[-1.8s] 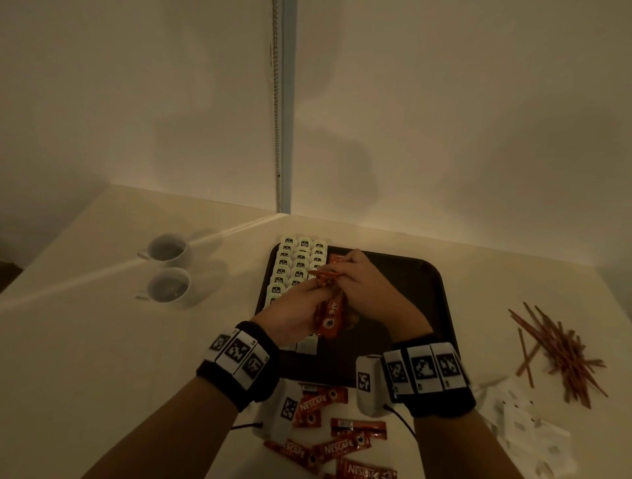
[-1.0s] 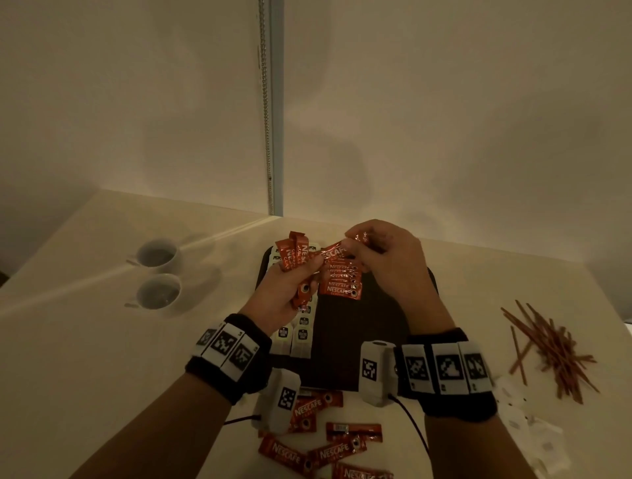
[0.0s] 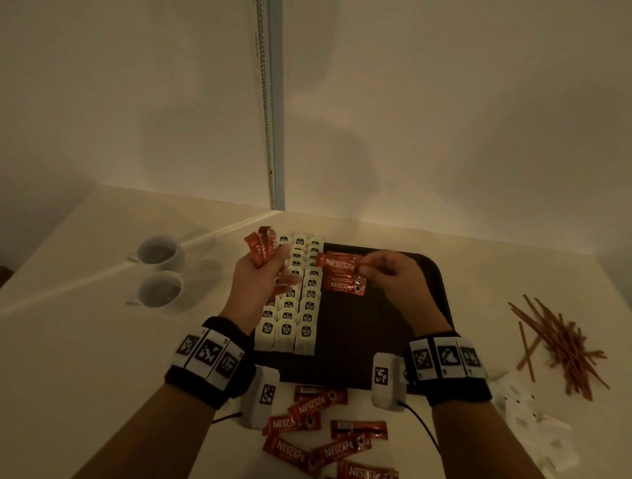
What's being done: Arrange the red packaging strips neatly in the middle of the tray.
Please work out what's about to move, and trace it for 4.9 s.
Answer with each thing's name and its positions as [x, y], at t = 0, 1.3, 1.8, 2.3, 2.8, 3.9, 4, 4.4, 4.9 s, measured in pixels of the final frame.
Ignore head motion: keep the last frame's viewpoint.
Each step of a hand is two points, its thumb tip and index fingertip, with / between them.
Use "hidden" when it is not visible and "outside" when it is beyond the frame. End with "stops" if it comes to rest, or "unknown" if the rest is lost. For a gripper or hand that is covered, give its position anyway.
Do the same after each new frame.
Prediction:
bunch of red Nescafe sachets: [263, 251] [271, 279] [279, 264] [275, 276] [278, 259] [258, 273] [257, 274] [257, 273] [275, 278]
red Nescafe sachet: [341, 263] [339, 291] hidden hidden hidden hidden hidden hidden hidden
red Nescafe sachet: hidden hidden [305, 259] [309, 261] [311, 267] [341, 296] stops
left hand: [287, 247]/[288, 257] [281, 274]/[283, 272] [296, 258]/[298, 259] [297, 268]/[299, 269] [298, 263]/[295, 262] [265, 269]/[269, 270] [265, 268]/[268, 269] [265, 269]/[269, 270] [283, 267]/[288, 267]
right hand: [362, 268]/[360, 263] [355, 290]/[359, 282] [310, 269]/[313, 260] [332, 246]/[328, 240] [330, 264]/[326, 257] [354, 298]/[356, 291] [353, 297]/[356, 290] [352, 293]/[357, 286] [349, 284]/[357, 278]

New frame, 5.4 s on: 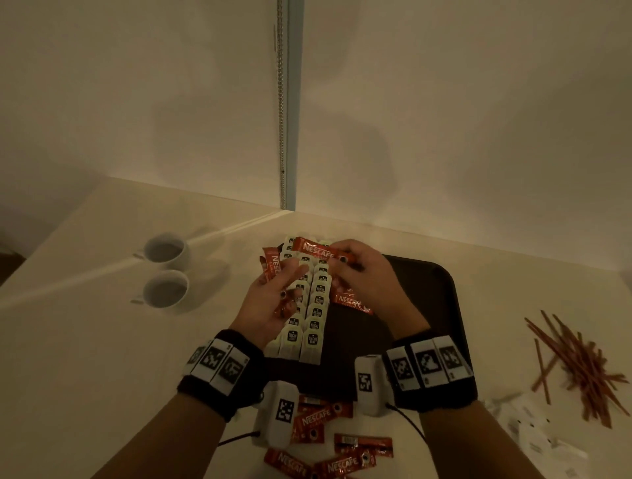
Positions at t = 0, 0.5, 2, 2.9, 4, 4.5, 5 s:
bunch of red Nescafe sachets: [274, 270] [281, 274] [271, 284] [268, 276] [274, 277] [269, 280] [266, 281]
red Nescafe sachet: [320, 251] [317, 280] [348, 302] [349, 309] [349, 309] hidden hidden
red Nescafe sachet: hidden hidden hidden [312, 278] [352, 289] [349, 311] [347, 312]
left hand: [296, 261]/[301, 264] [309, 279]/[312, 271] [274, 273]/[286, 273] [294, 272]/[297, 274] [296, 268]/[303, 275] [287, 277]/[294, 281] [281, 281]/[292, 284]
right hand: [331, 262]/[327, 251] [334, 264]/[330, 259] [359, 306]/[364, 297] [331, 268]/[323, 263] [369, 297]/[371, 291] [363, 316]/[365, 308] [360, 314]/[362, 303]

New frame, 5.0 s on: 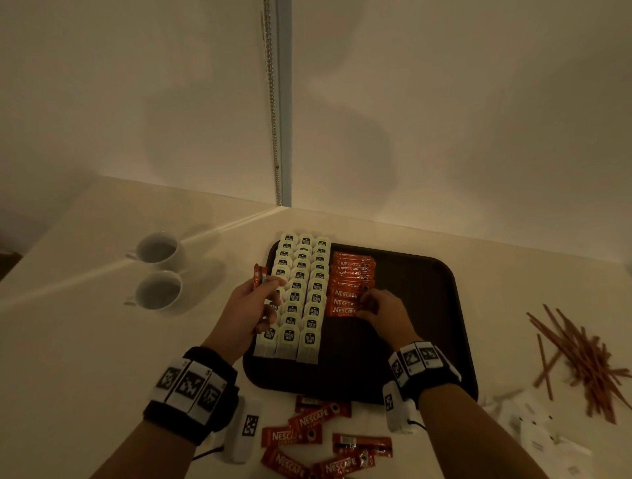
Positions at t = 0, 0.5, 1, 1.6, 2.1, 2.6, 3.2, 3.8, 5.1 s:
red Nescafe sachet: hidden hidden hidden [293, 285] [301, 274] [313, 284] [326, 284] [351, 322] [353, 318]
bunch of red Nescafe sachets: [354, 456] [354, 456] [354, 456] [354, 456] [354, 456] [354, 456] [354, 456] [354, 456] [346, 473]
left hand: [275, 281]/[287, 284] [275, 282]/[286, 285] [274, 282]/[286, 284] [290, 278]/[302, 274] [290, 284]/[297, 268] [296, 288]/[303, 275] [314, 275]/[317, 268] [212, 347]/[226, 343] [155, 453]/[170, 448]
right hand: [358, 312]/[360, 300] [358, 311]/[359, 295] [357, 303]/[359, 295] [341, 284]/[345, 282] [326, 265]/[324, 265] [319, 272]/[317, 267] [344, 295]/[343, 288] [368, 324]/[366, 320] outside/[323, 458]

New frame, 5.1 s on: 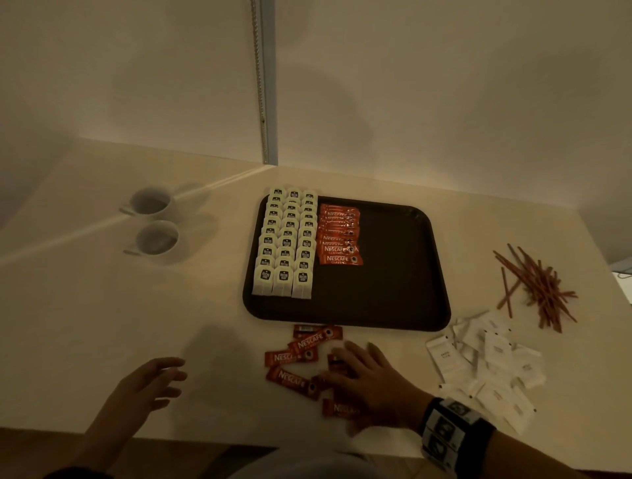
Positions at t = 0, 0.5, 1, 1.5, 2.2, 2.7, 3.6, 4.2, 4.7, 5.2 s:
bunch of red Nescafe sachets: [340, 387] [356, 370] [294, 287] [296, 249] [301, 240] [281, 206] [289, 218] [286, 213] [260, 227] [257, 230]
red Nescafe sachet: hidden hidden hidden hidden [331, 205] [329, 209] [329, 209] [336, 216] [339, 263] [336, 258]
left hand: [171, 372]/[184, 369] [158, 381]/[174, 376] [258, 307]/[257, 295] [291, 214]/[317, 219] [327, 214]/[331, 228] [314, 208]/[309, 201] [319, 215]/[319, 211] [309, 209]/[311, 215] [276, 215]/[280, 217] [267, 222]/[267, 223]
right hand: [344, 431]/[320, 369] [337, 385]/[333, 357] [292, 297]/[288, 272] [298, 222]/[295, 211] [344, 194]/[328, 195] [343, 213]/[339, 203] [341, 201]/[334, 197] [356, 222]/[355, 218] [355, 266]/[355, 259] [350, 260]/[352, 253]

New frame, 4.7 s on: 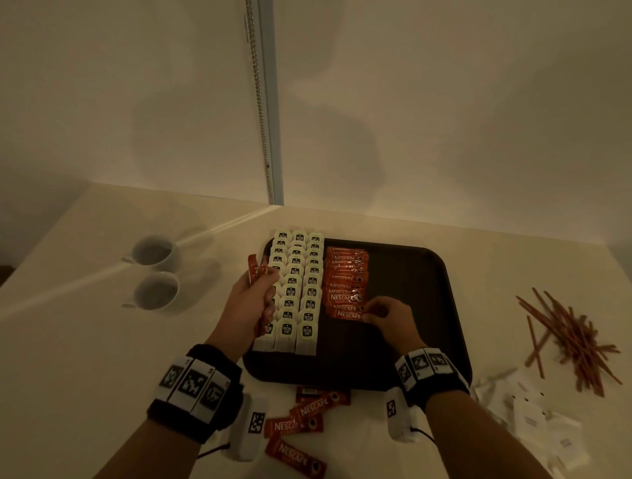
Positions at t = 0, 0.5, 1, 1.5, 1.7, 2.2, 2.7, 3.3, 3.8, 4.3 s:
bunch of red Nescafe sachets: [260, 283] [256, 287] [273, 301] [276, 291] [278, 297] [274, 314] [267, 301] [273, 303] [283, 315] [281, 318]
red Nescafe sachet: hidden hidden [287, 287] [304, 274] [306, 277] [339, 293] [343, 318] stops
left hand: [276, 272]/[280, 275] [267, 279]/[266, 281] [288, 280]/[291, 279] [299, 269]/[302, 272] [303, 274]/[307, 276] [284, 279]/[287, 281] [265, 277]/[271, 278] [273, 286]/[275, 278] [290, 278]/[285, 273] [298, 273]/[300, 272]
right hand: [364, 317]/[363, 311] [358, 310]/[360, 302] [355, 300]/[360, 296] [327, 268]/[323, 260] [331, 262]/[328, 253] [359, 294]/[359, 289] [360, 321]/[361, 315] [358, 316]/[363, 307] [320, 290]/[324, 284] [329, 266]/[327, 253]

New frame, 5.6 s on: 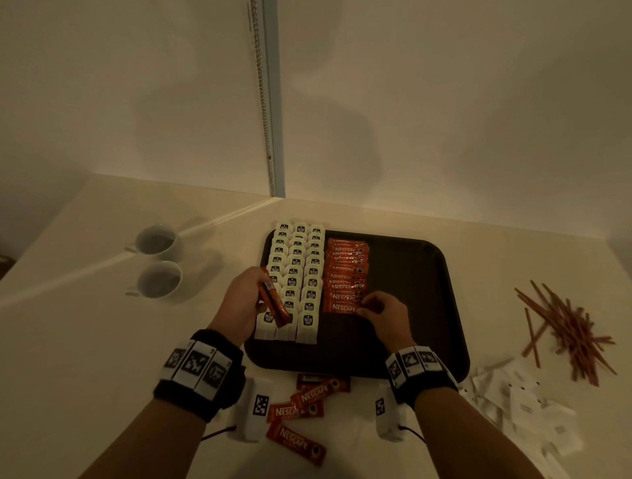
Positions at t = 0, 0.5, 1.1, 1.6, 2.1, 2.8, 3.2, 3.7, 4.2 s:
red Nescafe sachet: [275, 301] [307, 282] [310, 270] [313, 268] [351, 294] [342, 311] [342, 317] stops
bunch of red Nescafe sachets: [304, 410] [304, 410] [304, 410] [304, 410] [304, 410] [304, 410] [304, 410] [290, 426] [304, 415]
left hand: [268, 277]/[272, 275] [288, 282]/[289, 271] [303, 278]/[305, 262] [302, 267]/[304, 259] [266, 295]/[275, 290] [164, 420]/[176, 414] [167, 418]/[179, 414] [147, 472]/[160, 464] outside
right hand: [359, 310]/[361, 303] [354, 297]/[361, 296] [330, 255]/[336, 249] [339, 273]/[336, 266] [373, 298]/[371, 293] [359, 314]/[362, 307] [356, 309]/[364, 300] [286, 463]/[303, 380] [302, 427]/[298, 404]

